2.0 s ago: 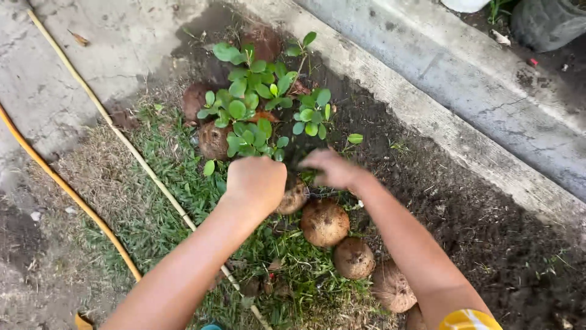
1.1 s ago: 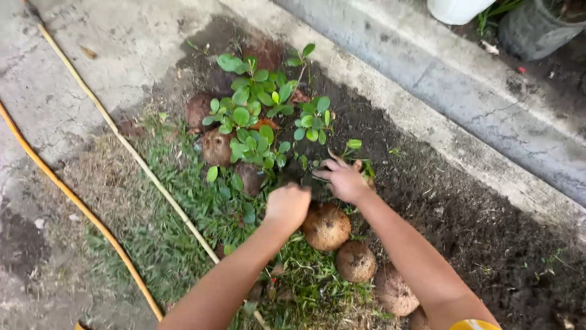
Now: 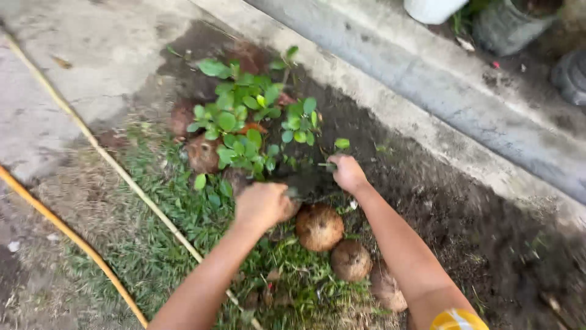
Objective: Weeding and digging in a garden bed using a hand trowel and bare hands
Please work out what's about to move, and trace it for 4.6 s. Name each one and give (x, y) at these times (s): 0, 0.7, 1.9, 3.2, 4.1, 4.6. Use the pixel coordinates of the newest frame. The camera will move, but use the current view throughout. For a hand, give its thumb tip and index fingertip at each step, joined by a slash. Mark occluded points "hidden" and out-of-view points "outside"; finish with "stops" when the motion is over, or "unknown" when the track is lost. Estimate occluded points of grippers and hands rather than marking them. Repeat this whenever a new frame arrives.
hand trowel with green handle: (298, 186) (298, 170) (309, 171) (350, 173) (282, 252) (281, 258)
long dry tan leaf: hidden (365, 184) hidden (393, 176) (386, 167) (386, 167)
clump of green weeds: (331, 160) (349, 141) (350, 157) (387, 145) (325, 169) (327, 183)
left hand: (286, 201)/(285, 199) (289, 188)/(289, 187) (289, 192)/(293, 187) (349, 183)/(353, 177) (255, 284)/(265, 258) (254, 287)/(266, 261)
right hand: (337, 169)/(329, 162) (346, 145)/(341, 138) (337, 184)/(341, 171) (394, 151)/(388, 143) (340, 169)/(319, 157) (339, 181)/(328, 172)

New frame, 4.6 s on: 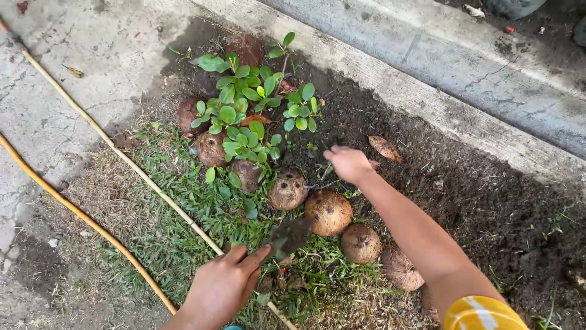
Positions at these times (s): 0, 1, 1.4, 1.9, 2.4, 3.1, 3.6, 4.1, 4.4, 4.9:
hand trowel with green handle: (282, 242) (276, 241) (274, 242) (221, 223) (226, 208) (197, 211) (96, 162) (159, 97) (188, 81) (262, 54)
long dry tan leaf: (385, 148) (378, 181) (309, 230) (215, 298) (215, 298) (215, 298) (215, 298) hidden hidden hidden
clump of green weeds: (328, 169) (357, 160) (362, 180) (278, 217) hidden hidden hidden hidden hidden hidden
left hand: (257, 271)/(267, 246) (250, 270)/(260, 246) (248, 270)/(259, 243) (199, 250)/(208, 239) (207, 236)/(213, 219) (173, 230)/(184, 220) (56, 213)/(64, 197) (139, 117)/(146, 101) (175, 101)/(176, 83) (249, 55)/(260, 48)
right hand: (339, 166)/(328, 158) (365, 159)/(366, 167) (376, 197)/(363, 186) (278, 227)/(269, 211) (258, 185)/(272, 167) (351, 137)/(351, 135) (236, 230)/(239, 197) (282, 66)/(286, 61) (304, 104)/(309, 104) (307, 87)/(310, 87)

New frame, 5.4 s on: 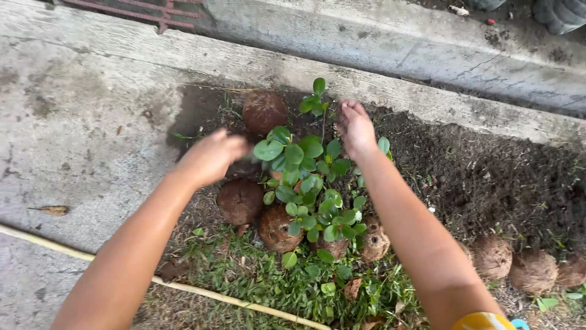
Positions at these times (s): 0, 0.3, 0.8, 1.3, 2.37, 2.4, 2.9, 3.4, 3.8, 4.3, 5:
hand trowel with green handle: (249, 152) (258, 169) (259, 180) (290, 198) (184, 216) (184, 217) (199, 209) (176, 213) (195, 246) (229, 247) (276, 205)
bunch of dark red-brown dead leaves: (286, 181) (286, 181) hidden hidden hidden hidden (272, 179) (206, 276) (213, 283) stops
left hand: (228, 157)/(240, 155) (217, 183)/(238, 167) (235, 196)/(254, 174) (264, 207)/(276, 196) (176, 252)/(172, 221) (177, 252)/(173, 222) (188, 242)/(185, 215) (176, 247)/(167, 218) (195, 263)/(191, 243) (220, 269)/(209, 254) (259, 253)/(254, 220)
right hand: (345, 106)/(343, 101) (295, 216)/(277, 212) (308, 248)/(283, 246) (326, 212)/(319, 200) (255, 208)/(254, 149) (257, 209)/(252, 150) (260, 176)/(267, 162) (210, 294)/(195, 279) (288, 299)/(277, 287) (361, 183)/(353, 167) (340, 183)/(337, 180)

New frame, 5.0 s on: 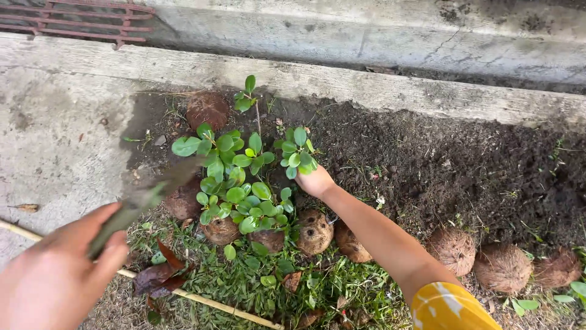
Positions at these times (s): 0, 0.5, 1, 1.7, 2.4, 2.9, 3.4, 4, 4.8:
hand trowel with green handle: (151, 195) (190, 189) (154, 215) (173, 205) (190, 202) (292, 212) (307, 206) (313, 199) (317, 196)
small tuft of weeds with muddy roots: hidden hidden hidden hidden hidden hidden (343, 188) (358, 177) (356, 192)
left hand: (115, 240)/(125, 208) (165, 228)/(163, 198) (134, 258)/(127, 224) (142, 240)/(141, 209) (165, 244)/(160, 209) (272, 235)/(279, 217) (295, 225)/(297, 212) (306, 214)/(312, 206) (302, 215)/(300, 207)
right hand: (296, 178)/(294, 175) (305, 122)/(288, 120) (275, 116)/(278, 111) (319, 131)/(289, 120) (327, 114)/(322, 109) (334, 187)/(345, 178) (344, 197)/(347, 199) (358, 178)/(354, 182) (357, 196)/(363, 207)

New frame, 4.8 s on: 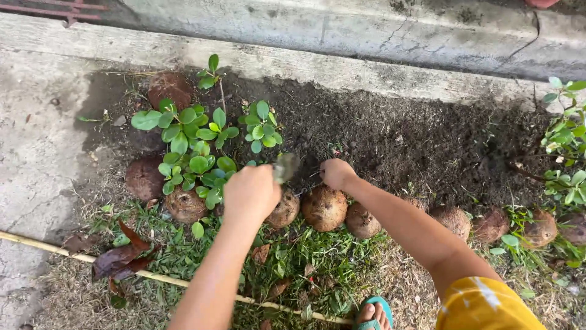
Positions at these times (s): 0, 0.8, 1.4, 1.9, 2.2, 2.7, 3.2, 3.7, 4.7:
hand trowel with green handle: (284, 169) (308, 180) (281, 169) (321, 180) (327, 174) (309, 166) (334, 171) (344, 166) (238, 153)
small tuft of weeds with muddy roots: (321, 172) (349, 165) (343, 179) (347, 182) (342, 172) (355, 176) (352, 176) (379, 156) (272, 247)
left hand: (271, 186)/(269, 180) (302, 194)/(297, 184) (263, 184)/(258, 171) (300, 193)/(305, 181) (318, 183)/(319, 179) (294, 180)/(296, 171) (326, 176)/(321, 170) (337, 168)/(327, 167) (214, 171)/(208, 155)
right hand: (323, 175)/(329, 185) (349, 172)/(345, 164) (346, 180)/(339, 176) (354, 190)/(348, 182) (345, 186)/(340, 181) (349, 191)/(353, 180) (352, 186)/(350, 181) (375, 165)/(376, 157) (280, 252)/(264, 240)

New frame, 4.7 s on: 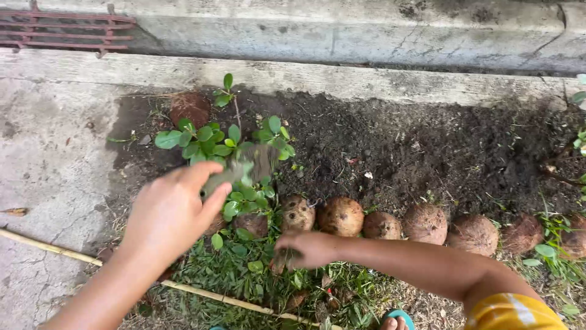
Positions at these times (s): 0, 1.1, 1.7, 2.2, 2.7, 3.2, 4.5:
hand trowel with green handle: (245, 168) (267, 188) hidden hidden hidden outside outside
left hand: (222, 187)/(216, 170) (250, 210)/(251, 190) unknown
right hand: (293, 261)/(277, 248) (337, 166)/(331, 157) (397, 217)/(379, 197) outside outside outside (483, 192)/(476, 194)

